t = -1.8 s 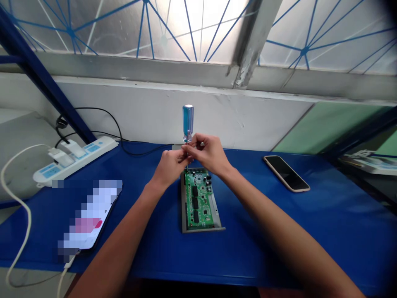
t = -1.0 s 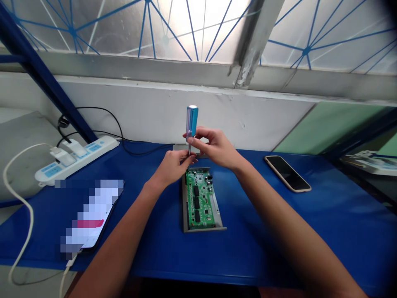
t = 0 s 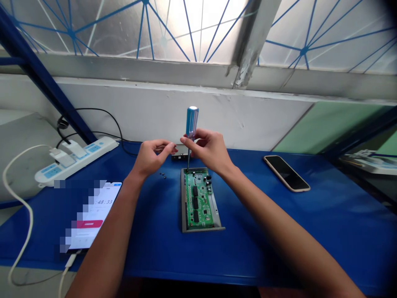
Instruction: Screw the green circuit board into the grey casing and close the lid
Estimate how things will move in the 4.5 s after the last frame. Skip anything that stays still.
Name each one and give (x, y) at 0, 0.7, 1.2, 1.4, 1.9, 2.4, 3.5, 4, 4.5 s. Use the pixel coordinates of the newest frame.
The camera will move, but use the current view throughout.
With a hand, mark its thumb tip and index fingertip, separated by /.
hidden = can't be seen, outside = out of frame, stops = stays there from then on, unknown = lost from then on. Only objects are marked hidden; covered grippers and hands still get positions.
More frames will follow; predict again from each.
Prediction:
blue-handled screwdriver: (190, 137) (184, 143) (194, 137) (207, 127) (215, 125) (220, 123) (212, 133) stops
small black screw: (166, 177) (166, 177) (168, 171) (175, 164) (181, 162) (185, 161) (206, 170) stops
left hand: (176, 144)/(177, 148) (173, 148)/(173, 155) (173, 153)/(177, 153) (174, 164)/(180, 158) (183, 165)/(181, 165) (185, 165)/(185, 165) (192, 164)/(194, 166) stops
right hand: (179, 139)/(186, 145) (174, 146)/(176, 149) (188, 133)/(189, 137) (202, 121)/(201, 129) (210, 118)/(209, 127) (215, 116)/(212, 124) (205, 131)/(210, 138) (202, 133)/(208, 140) (205, 149)/(207, 149)

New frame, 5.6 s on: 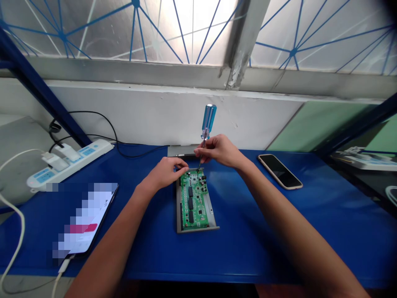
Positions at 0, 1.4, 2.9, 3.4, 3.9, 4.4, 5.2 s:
left hand: (188, 169)/(189, 169) (188, 169)/(189, 169) (203, 164)/(203, 161) (202, 163)/(206, 162) (204, 163)/(202, 162) (202, 162)/(207, 160) (202, 162)/(207, 160)
right hand: (193, 153)/(197, 155) (194, 155)/(203, 158) (195, 138)/(207, 138) (194, 141)/(203, 139) (190, 140)/(209, 142) (196, 146)/(204, 145) (195, 145)/(206, 144)

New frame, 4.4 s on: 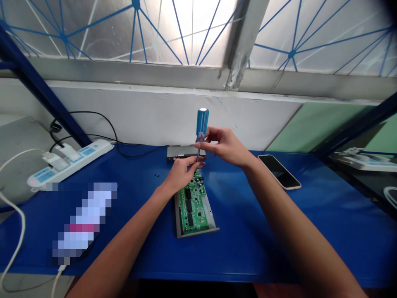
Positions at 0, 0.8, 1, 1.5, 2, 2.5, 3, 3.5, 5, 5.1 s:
blue-handled screwdriver: (200, 138) (201, 139) (199, 139) (200, 139) (198, 139) (199, 139) (200, 140) (199, 139) (228, 120) (228, 119)
left hand: (201, 162)/(206, 161) (201, 162)/(206, 160) (202, 162)/(202, 162) (201, 162)/(204, 162) (201, 162)/(204, 161) (200, 162)/(204, 164) (201, 162)/(204, 162) (200, 163)/(204, 163) (213, 181)/(201, 188) (200, 171)/(201, 170)
right hand: (195, 146)/(202, 145) (194, 145)/(205, 144) (191, 142)/(209, 143) (196, 145)/(197, 145) (194, 145)/(195, 148) (193, 140)/(206, 147) (193, 146)/(194, 148) (190, 145)/(194, 148) (219, 117)/(217, 125) (219, 116)/(217, 124)

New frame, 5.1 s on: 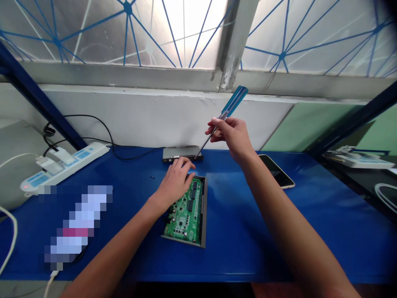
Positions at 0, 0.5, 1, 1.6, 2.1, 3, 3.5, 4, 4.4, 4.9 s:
blue-handled screwdriver: (220, 121) (212, 126) (178, 151) (185, 146) (199, 136) (193, 139) (193, 135) stops
grey casing with green circuit board: (185, 209) (193, 201) stops
small black screw: (154, 177) (154, 177) (154, 177) (157, 174) (167, 169) (171, 173) (176, 170) (177, 169) stops
left hand: (195, 173)/(196, 171) (187, 170)/(186, 169) (150, 153)/(151, 157) (155, 162)/(161, 160) (170, 171)/(170, 171) (169, 175)/(171, 176) (177, 172)/(177, 172) (178, 172)/(179, 172) stops
right hand: (211, 118)/(210, 126) (202, 124)/(202, 126) (168, 151)/(170, 154) (177, 146)/(180, 148) (191, 137)/(193, 139) (181, 139)/(183, 145) (182, 135)/(185, 140) (183, 134)/(186, 139) (181, 136)/(184, 140) (182, 138)/(184, 139)

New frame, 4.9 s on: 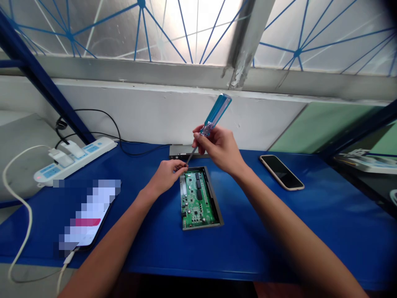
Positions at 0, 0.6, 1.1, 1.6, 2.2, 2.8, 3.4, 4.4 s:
blue-handled screwdriver: (207, 130) (205, 131) (201, 131) (198, 133) (195, 136) (195, 135) (194, 136) (184, 138)
right hand: (194, 134)/(195, 136) (192, 134)/(193, 137) (190, 136)/(190, 138) (188, 136)/(190, 139) (186, 138)/(187, 140) (186, 138)/(187, 140) (185, 139)/(187, 142) (182, 151)/(185, 154)

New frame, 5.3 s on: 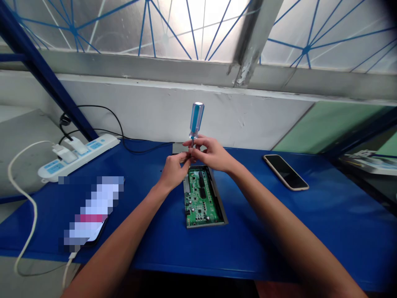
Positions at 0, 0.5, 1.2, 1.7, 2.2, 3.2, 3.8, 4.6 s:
right hand: (189, 151)/(184, 148) (185, 149)/(191, 153) (190, 146)/(184, 145) (188, 145)/(194, 149) (186, 142)/(189, 143) (183, 138)/(194, 139) (182, 136)/(196, 137) (183, 137)/(190, 144)

